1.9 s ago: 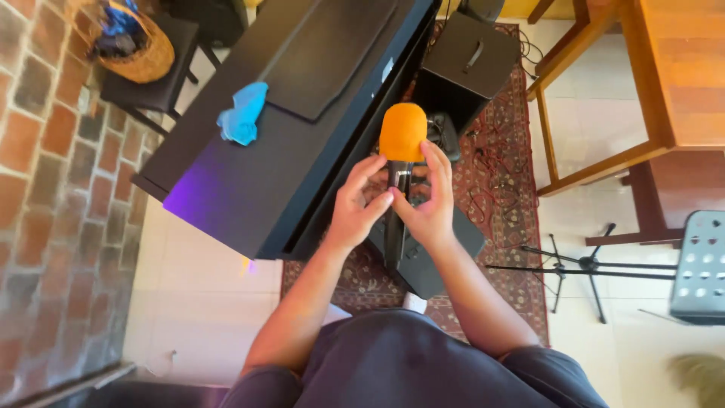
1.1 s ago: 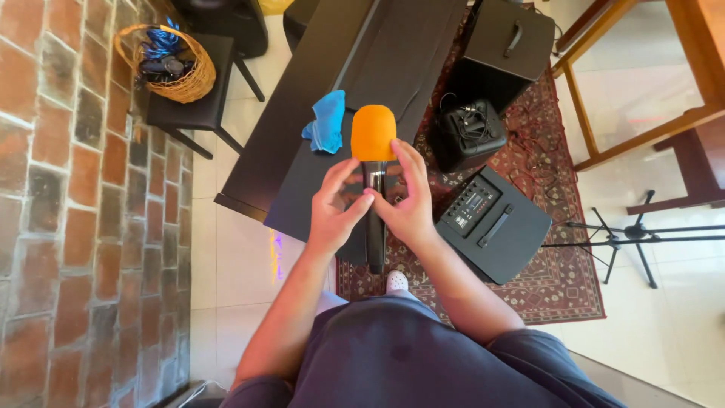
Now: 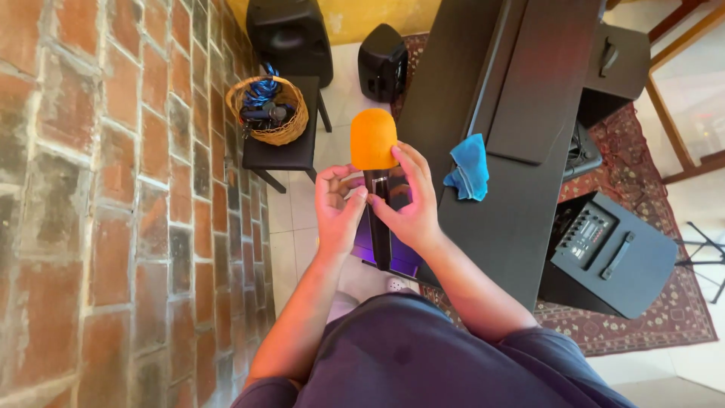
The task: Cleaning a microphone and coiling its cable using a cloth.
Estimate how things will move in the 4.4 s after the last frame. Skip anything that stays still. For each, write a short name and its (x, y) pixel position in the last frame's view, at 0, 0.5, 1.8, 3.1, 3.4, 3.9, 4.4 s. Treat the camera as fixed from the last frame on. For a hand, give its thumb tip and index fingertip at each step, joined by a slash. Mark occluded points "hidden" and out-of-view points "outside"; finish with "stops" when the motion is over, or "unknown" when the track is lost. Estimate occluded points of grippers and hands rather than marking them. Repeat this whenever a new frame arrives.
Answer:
black handheld microphone: (378, 193) (342, 133) (436, 63) (455, 59) (460, 65) (488, 78) (512, 75)
orange foam windscreen: (374, 139) (376, 101) (475, 83) (486, 55) (509, 58) (524, 62) (535, 75)
left hand: (365, 193)/(348, 171) (332, 129)/(338, 105) (454, 48)/(486, 21) (492, 3)/outside outside (533, 4)/(563, 4) (550, 28)/(576, 21)
right hand: (372, 199)/(394, 149) (337, 133)/(369, 95) (428, 71)/(482, 64) (447, 49)/(468, 47) (453, 54)/(478, 54) (481, 69)/(509, 75) (512, 63)/(534, 74)

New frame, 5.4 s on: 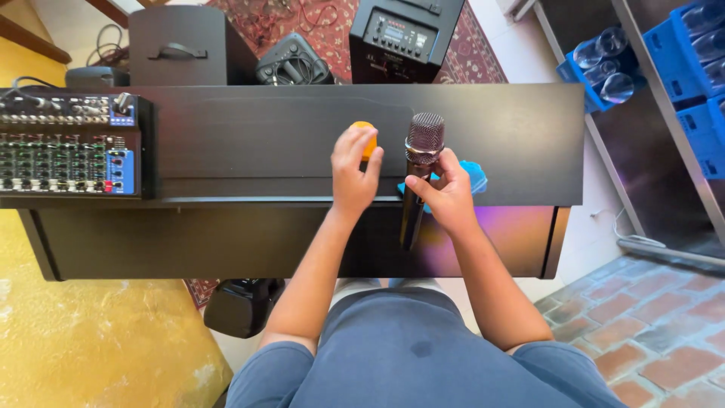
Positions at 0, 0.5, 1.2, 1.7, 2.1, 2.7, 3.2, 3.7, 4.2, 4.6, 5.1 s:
black handheld microphone: (418, 179) (421, 180) (399, 179) (409, 171) (386, 182) (363, 234) (346, 242) (345, 227) (379, 228) (397, 237) (386, 223)
blue cleaning cloth: (459, 181) (459, 181) (459, 181) (443, 190) (454, 172) (407, 151) (359, 207) (332, 216) (384, 193) (404, 182) (389, 172)
left hand: (379, 153)/(372, 133) (430, 192)/(400, 132) (414, 191)/(374, 133) (423, 180)/(389, 133) (404, 190)/(354, 137) (382, 251)/(349, 172) (366, 257)/(363, 191) (360, 245)/(368, 215) (401, 239)/(394, 198) (419, 252)/(418, 205) (400, 232)/(388, 201)
right hand: (408, 181)/(418, 156) (419, 177)/(438, 151) (458, 198)/(482, 155) (443, 200)/(442, 191) (475, 168)/(477, 169) (401, 224)/(415, 170) (386, 253)/(370, 213) (362, 230)/(351, 202) (400, 212)/(414, 183) (411, 202)/(432, 175) (403, 199)/(427, 153)

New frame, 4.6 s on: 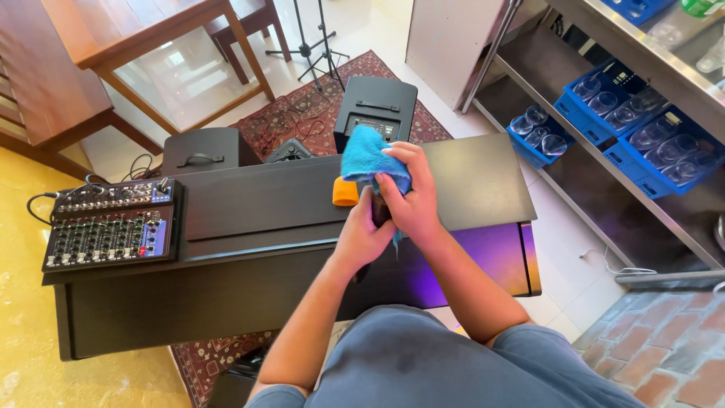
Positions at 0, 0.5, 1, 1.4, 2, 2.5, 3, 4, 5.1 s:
black handheld microphone: (377, 212) (368, 204) (357, 214) (348, 225) (330, 205) (321, 220) (299, 218) (321, 227) (301, 221)
blue cleaning cloth: (373, 163) (362, 159) (348, 173) (310, 166) (343, 177) (343, 219) (330, 203) (343, 232) (344, 239)
left hand: (395, 221)/(387, 185) (380, 212)/(366, 185) (376, 224)/(362, 193) (339, 203)/(333, 183) (315, 203)/(316, 175) (338, 220)/(313, 182) (313, 199)/(295, 172) (344, 217)/(333, 192) (302, 225)/(290, 203)
right hand: (379, 175)/(388, 153) (373, 172)/(384, 143) (365, 190)/(376, 151) (344, 208)/(336, 184) (328, 220)/(323, 179) (332, 246)/(306, 204) (324, 242)/(313, 186) (335, 245)/(314, 199) (337, 255)/(314, 225)

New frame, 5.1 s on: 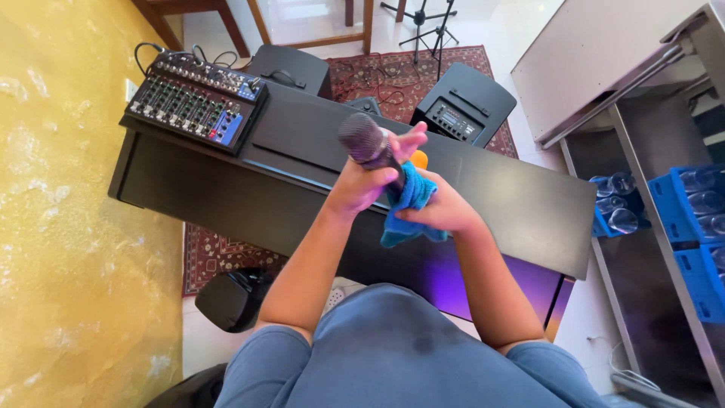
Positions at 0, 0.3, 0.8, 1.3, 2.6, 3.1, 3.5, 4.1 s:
black handheld microphone: (387, 170) (363, 168) (370, 199) (440, 214) (509, 260) (512, 272) (530, 260) (505, 255)
blue cleaning cloth: (412, 206) (395, 198) (372, 230) (469, 240) (576, 255) (586, 269) (592, 247) (509, 225)
left hand: (393, 173)/(392, 147) (371, 164)/(362, 140) (385, 212)/(392, 174) (467, 222)/(467, 187) (534, 261)/(520, 231) (538, 272)/(521, 244) (553, 260)/(539, 234) (521, 254)/(506, 235)
right hand: (399, 217)/(390, 180) (384, 209)/(386, 182) (358, 221)/(364, 181) (456, 218)/(450, 206) (545, 240)/(541, 218) (549, 257)/(550, 236) (561, 239)/(571, 219) (514, 234)/(515, 220)

